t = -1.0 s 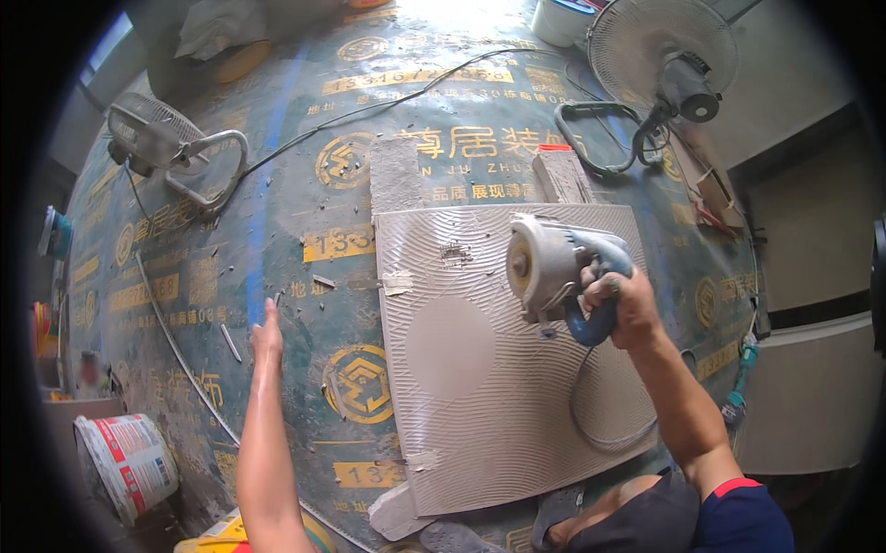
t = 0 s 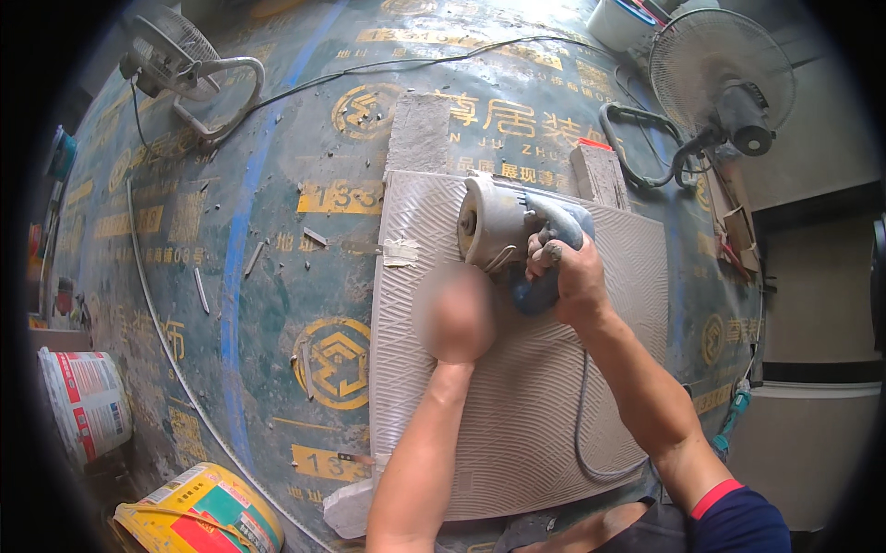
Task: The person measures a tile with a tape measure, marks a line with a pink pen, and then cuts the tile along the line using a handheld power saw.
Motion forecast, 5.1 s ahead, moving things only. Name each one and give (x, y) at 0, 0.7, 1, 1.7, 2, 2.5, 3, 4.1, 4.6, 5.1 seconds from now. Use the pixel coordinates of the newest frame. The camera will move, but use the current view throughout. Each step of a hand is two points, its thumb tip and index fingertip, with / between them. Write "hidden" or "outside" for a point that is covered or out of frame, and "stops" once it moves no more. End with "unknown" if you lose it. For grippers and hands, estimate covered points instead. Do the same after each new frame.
left hand: (478, 275)/(480, 273) (485, 263)/(490, 286) (481, 268)/(491, 280) (460, 271)/(470, 273) (468, 268)/(477, 274) (461, 267)/(472, 274) (455, 280)/(467, 269) (482, 268)/(484, 282) stops
right hand: (543, 246)/(534, 223) (555, 255)/(552, 238) (561, 255)/(558, 240) (534, 257)/(535, 241) (542, 255)/(544, 249) (541, 256)/(544, 253) (531, 259)/(532, 234) (557, 250)/(554, 233) (552, 240)/(547, 226) (552, 237)/(543, 221)

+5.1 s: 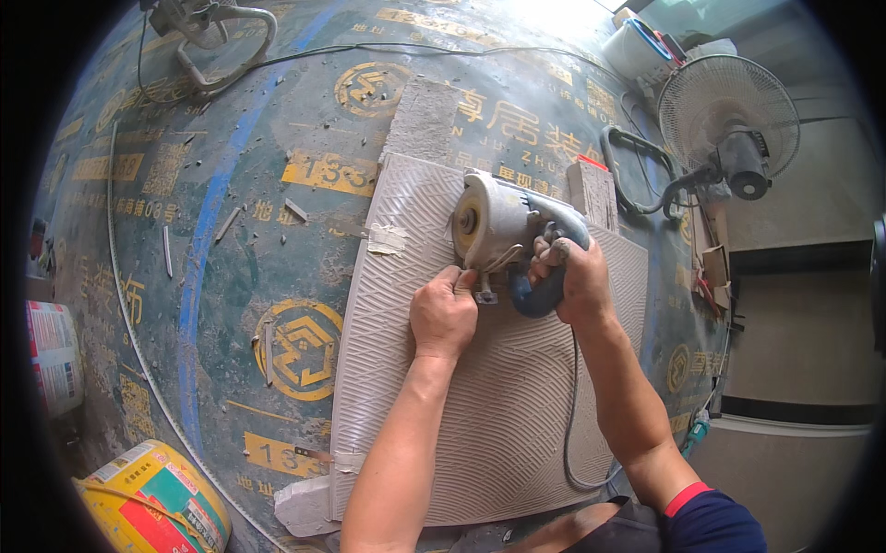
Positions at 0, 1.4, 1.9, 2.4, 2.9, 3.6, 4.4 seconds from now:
gray and blue handheld power saw: (512, 231) (520, 224) (522, 232) (532, 233) (524, 224) stops
left hand: (471, 273)/(466, 285) (480, 271)/(475, 280) (474, 281)/(470, 291) (491, 284)/(482, 292) (492, 271)/(481, 289) (485, 275)/(473, 291) (480, 276)/(475, 287)
right hand: (551, 247)/(543, 230) (561, 246)/(552, 229) (556, 254)/(545, 230) (574, 266)/(568, 244) (567, 245)/(553, 217) (560, 252)/(551, 235) (561, 252)/(551, 228)

